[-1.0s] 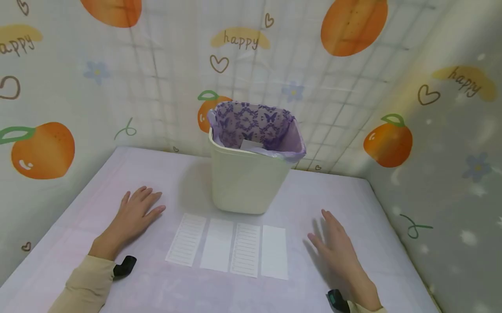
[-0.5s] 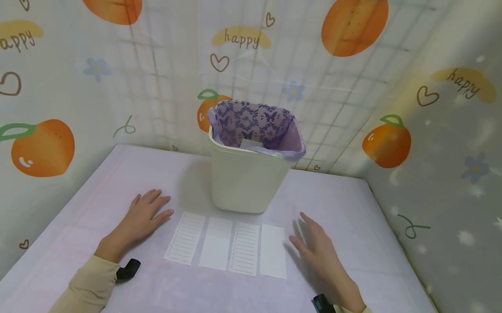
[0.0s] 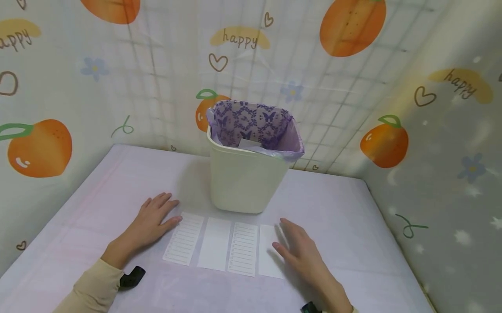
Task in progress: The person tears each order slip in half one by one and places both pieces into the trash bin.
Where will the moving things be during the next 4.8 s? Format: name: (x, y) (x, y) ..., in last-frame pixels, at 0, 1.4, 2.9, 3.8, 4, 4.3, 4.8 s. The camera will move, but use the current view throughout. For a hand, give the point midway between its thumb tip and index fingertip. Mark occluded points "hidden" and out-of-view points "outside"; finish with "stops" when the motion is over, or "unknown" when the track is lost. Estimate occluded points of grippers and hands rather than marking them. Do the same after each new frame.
white lined order slip: (184, 238) (184, 238) (184, 238) (183, 241) (184, 237) (186, 229) (187, 225)
left hand: (198, 208) (209, 218) (209, 217) (206, 220) (207, 215) (205, 207) (204, 203)
right hand: (293, 228) (274, 231) (217, 237) (213, 243) (213, 242) (214, 239) (221, 229)

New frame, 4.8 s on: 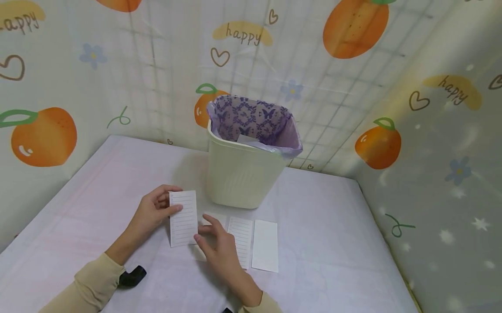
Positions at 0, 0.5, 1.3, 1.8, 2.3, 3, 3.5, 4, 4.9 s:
white lined order slip: (184, 218) (189, 219) (199, 229) (196, 237) (194, 243) (196, 243) (198, 240) (205, 233) (229, 207)
left hand: (201, 197) (203, 203) (208, 221) (210, 226) (211, 225) (215, 228) (217, 224) (223, 217) (244, 192)
right hand: (217, 223) (227, 222) (231, 219) (227, 223) (222, 226) (223, 229) (225, 225) (230, 219) (255, 193)

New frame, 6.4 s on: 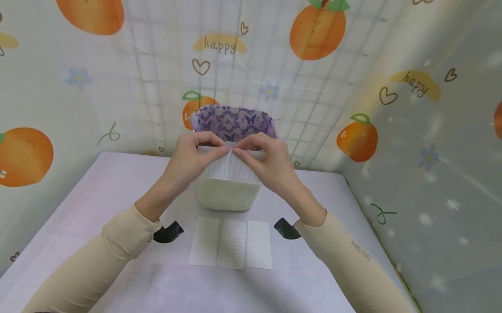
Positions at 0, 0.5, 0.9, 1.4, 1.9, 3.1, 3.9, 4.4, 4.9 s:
white lined order slip: (231, 165) (236, 141) (235, 128) (239, 116) (242, 106) (241, 113) hidden hidden hidden
left hand: (245, 149) (251, 127) (250, 113) (257, 102) (260, 95) (255, 113) (248, 105) (234, 99) (214, 100)
right hand: (252, 151) (257, 127) (256, 114) (263, 103) (266, 95) (265, 80) (264, 98) (269, 120) (295, 126)

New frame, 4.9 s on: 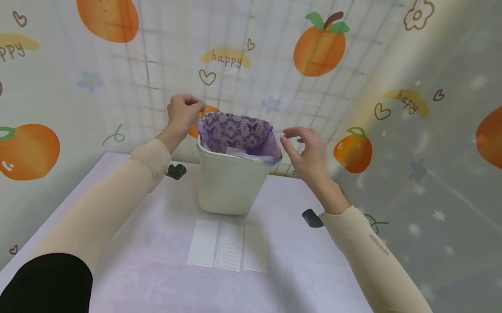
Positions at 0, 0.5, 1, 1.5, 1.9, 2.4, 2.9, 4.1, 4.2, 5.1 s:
left hand: (221, 109) (212, 125) (209, 144) (208, 154) (210, 163) (210, 173) (212, 183) (210, 197) (211, 197) (214, 201)
right hand: (298, 136) (309, 152) (304, 170) (300, 182) (295, 189) (289, 197) (285, 204) (276, 214) (276, 215) (246, 229)

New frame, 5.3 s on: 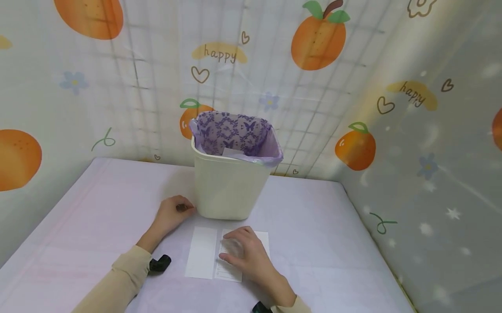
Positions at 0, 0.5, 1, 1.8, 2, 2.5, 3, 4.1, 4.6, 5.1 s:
plain white order slip: (201, 252) (201, 252) (201, 252) (201, 252) (201, 252) (201, 252) (201, 254) (208, 243) (212, 237) (214, 242)
left hand: (212, 207) (214, 210) (218, 215) (224, 231) (223, 232) (224, 231) (223, 234) (228, 225) (228, 229) (232, 231)
right hand: (240, 242) (233, 251) (232, 251) (233, 251) (233, 251) (233, 251) (232, 251) (237, 246) (244, 235) (247, 232)

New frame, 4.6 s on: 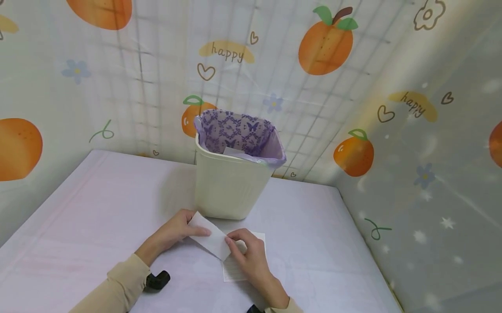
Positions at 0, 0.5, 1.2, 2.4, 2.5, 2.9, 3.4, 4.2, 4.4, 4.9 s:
plain white order slip: (211, 236) (213, 241) (221, 241) (226, 237) (227, 235) (232, 226) (237, 211) (247, 198) (247, 195) (249, 186)
left hand: (226, 228) (231, 230) (239, 239) (246, 221) (246, 218) (249, 208) (254, 192) (262, 182) (261, 180) (263, 170)
right hand: (244, 235) (246, 232) (243, 238) (249, 223) (250, 221) (253, 211) (260, 197) (270, 186) (269, 183) (272, 174)

